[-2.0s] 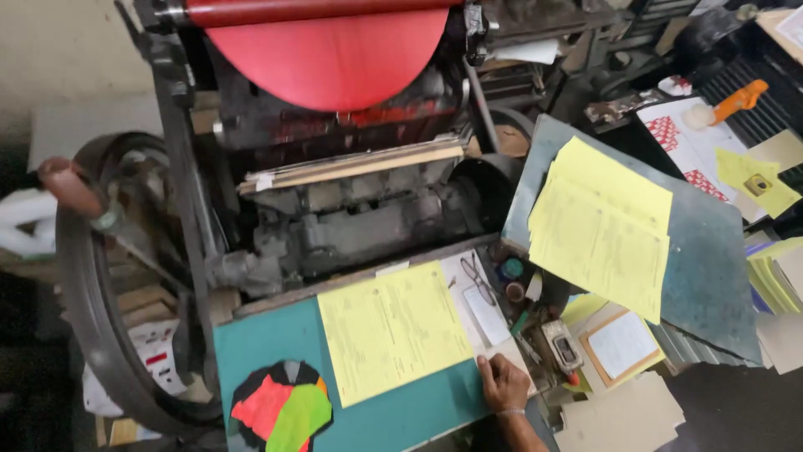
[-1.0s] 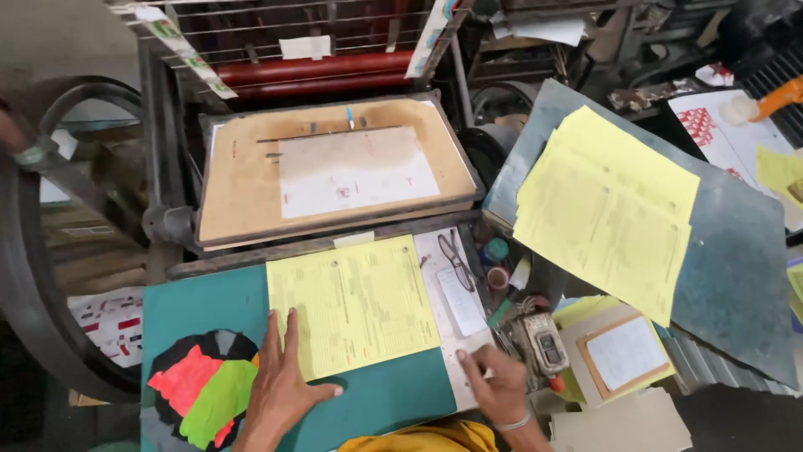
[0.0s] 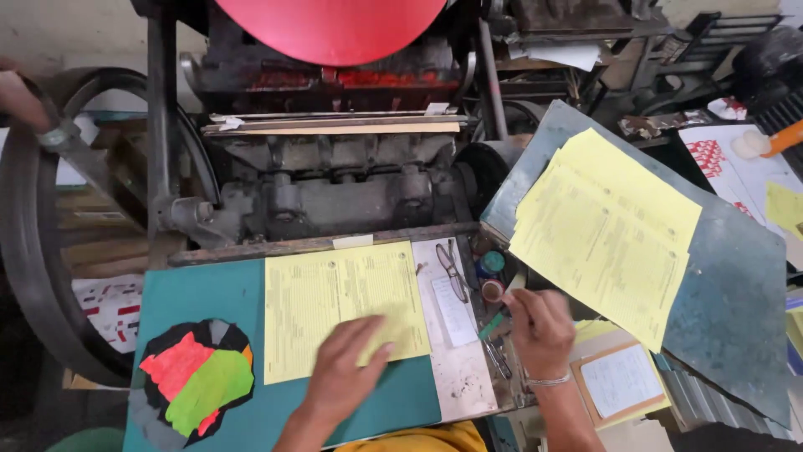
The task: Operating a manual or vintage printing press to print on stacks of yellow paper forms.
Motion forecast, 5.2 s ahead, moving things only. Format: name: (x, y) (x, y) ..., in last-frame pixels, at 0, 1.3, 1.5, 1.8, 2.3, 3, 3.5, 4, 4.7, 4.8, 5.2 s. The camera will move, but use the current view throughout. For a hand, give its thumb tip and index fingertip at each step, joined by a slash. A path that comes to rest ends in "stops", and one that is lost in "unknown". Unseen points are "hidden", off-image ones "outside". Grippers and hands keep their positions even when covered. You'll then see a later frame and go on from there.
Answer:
press lever with red-brown handle: (53, 133) (53, 133) (53, 133) (53, 133) (53, 133) (23, 74) outside (16, 329) stops
yellow paper form: (600, 254) (619, 201) (612, 209) (598, 222) (597, 243) (376, 158) (346, 153) (341, 151) (335, 147) (341, 163) (339, 239)
yellow paper form: hidden hidden hidden hidden hidden hidden hidden (588, 254) (467, 224) (432, 201) (362, 162)
left hand: (386, 345)/(371, 310) (307, 351)/(265, 283) (315, 379)/(277, 307) (313, 378)/(266, 312) (187, 258)/(181, 249) (103, 111)/(36, 61) (99, 180)/(21, 148) (191, 309)/(129, 300) (368, 213)/(352, 170) (355, 215)/(332, 168) (295, 288)/(297, 264)
right hand: (503, 300)/(513, 285) (636, 277)/(645, 274) (624, 276)/(636, 276) (614, 291)/(634, 296) (634, 294)/(628, 286) (436, 182)/(426, 180) (387, 213)/(388, 182) (555, 283)/(560, 261) (542, 274)/(527, 264) (507, 245)/(493, 236) (423, 178)/(419, 176)

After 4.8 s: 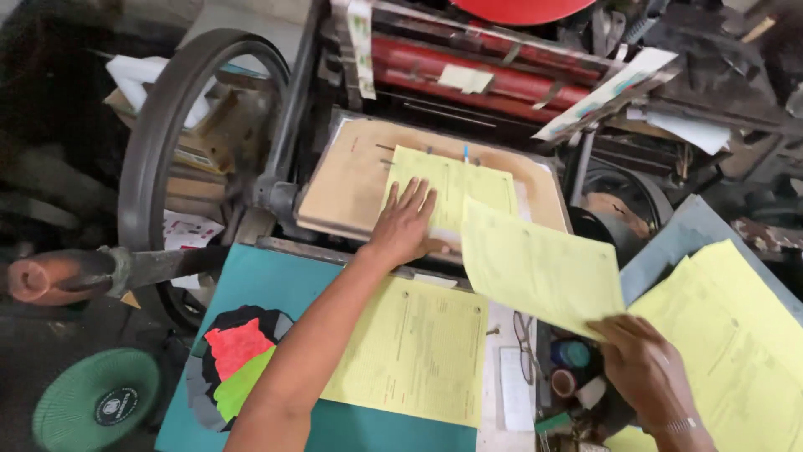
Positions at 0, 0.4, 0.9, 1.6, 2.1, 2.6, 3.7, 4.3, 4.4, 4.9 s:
press lever with red-brown handle: (115, 271) (115, 271) (115, 271) (115, 271) (115, 271) (115, 271) (105, 266) (200, 50) (197, 113) (197, 113)
yellow paper form: (452, 192) (428, 273) (397, 349) (425, 358) (425, 358) hidden hidden hidden hidden hidden
yellow paper form: (542, 269) (467, 191) (458, 192) (458, 192) (455, 196) (406, 344) (394, 350) stops
yellow paper form: hidden hidden hidden (688, 406) (561, 277) (457, 185) hidden (456, 202) (456, 236) (424, 408)
left hand: (448, 249)/(438, 193) (366, 304)/(377, 282) (361, 423)/(344, 358) (531, 367)/(549, 339) (441, 269)/(440, 211) (335, 380)/(351, 353) (65, 255)/outside (236, 102)/(175, 36) (273, 140)/(238, 79) (331, 358)/(329, 326)
right hand: (608, 341)/(593, 324) (524, 226)/(519, 221) (519, 293)/(528, 264) (647, 404)/(649, 401) (619, 340)/(605, 326) (503, 219)/(499, 207) (526, 361)/(542, 331) (466, 275)/(482, 227) (484, 291)/(480, 253) (508, 404)/(497, 379)

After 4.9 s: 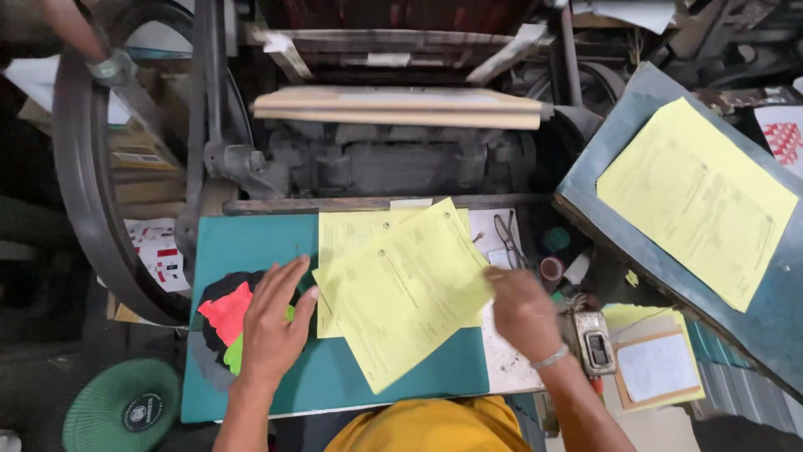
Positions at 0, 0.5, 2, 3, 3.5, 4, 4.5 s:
eyeglasses: (509, 241) (512, 228) (448, 385) hidden hidden hidden hidden
yellow paper form: (404, 293) (415, 311) (406, 309) (406, 309) (406, 309) (406, 309) (409, 289)
left hand: (317, 288)/(306, 258) (332, 326)/(328, 303) (427, 386)/(425, 380) outside/(345, 403) (374, 399)/(355, 356) (363, 361)/(339, 353) (362, 332)/(353, 349)
right hand: (497, 294)/(482, 275) (518, 240)/(525, 241) (478, 390)/(464, 372) (750, 396)/(734, 379) unknown

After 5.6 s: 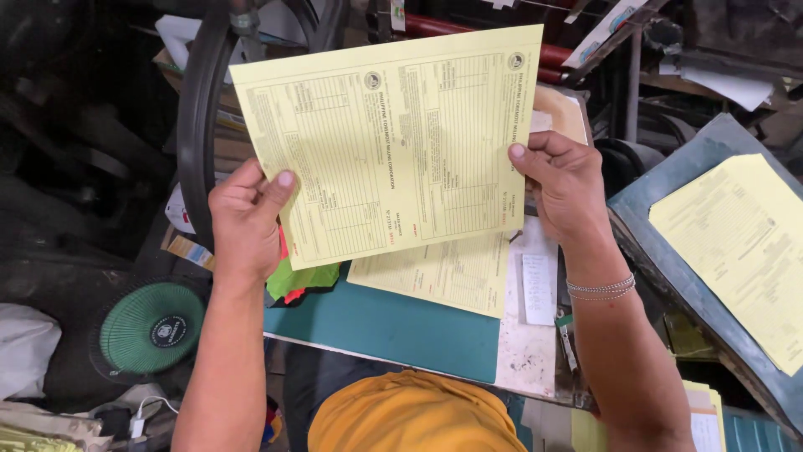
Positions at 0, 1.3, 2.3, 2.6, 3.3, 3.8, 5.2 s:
yellow paper form: (391, 144) (455, 130) (458, 156) (456, 160) (454, 163) (457, 177) (446, 238)
left hand: (291, 174)/(294, 154) (335, 157)/(345, 142) (358, 163)/(363, 154) (357, 163)/(362, 154) (356, 163)/(361, 155) (362, 173)/(367, 169) (399, 302)/(380, 227)
right hand: (514, 149)/(507, 144) (552, 137)/(551, 129) (564, 180)/(563, 174) (556, 184)/(555, 179) (550, 191)/(549, 185) (544, 207)/(539, 199) (491, 327)/(526, 268)

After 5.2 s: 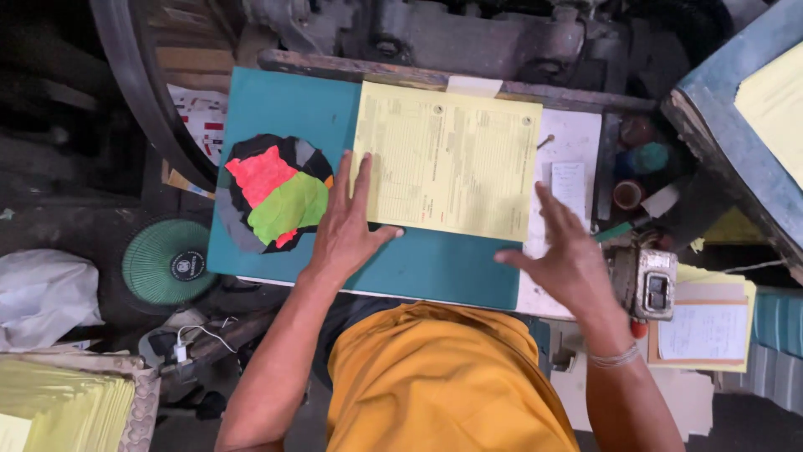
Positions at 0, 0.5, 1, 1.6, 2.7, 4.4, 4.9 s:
eyeglasses: hidden hidden (518, 366) (572, 199) (588, 188) stops
green-handled ink knife: (637, 218) (637, 218) (637, 218) (637, 218) (650, 223) outside outside
left hand: (398, 237)/(361, 153) (466, 399)/(423, 259) (457, 319)/(473, 294) (577, 168)/(585, 175) (403, 232)/(362, 164) unknown

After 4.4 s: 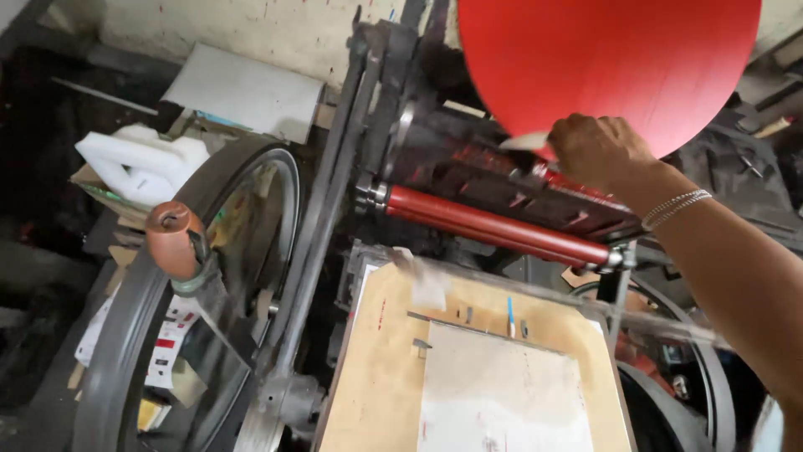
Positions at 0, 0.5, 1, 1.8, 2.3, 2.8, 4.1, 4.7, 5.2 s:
press lever with red-brown handle: (196, 279) (196, 279) (196, 279) (196, 279) (196, 279) (196, 279) (191, 205) (120, 334) outside
green-handled ink knife: (547, 143) (515, 66) outside outside stops
yellow paper form: hidden hidden hidden outside outside outside (559, 415) (528, 369) hidden
right hand: (550, 149)/(562, 137) (526, 68)/(535, 65) outside outside outside outside outside/(604, 450) outside outside

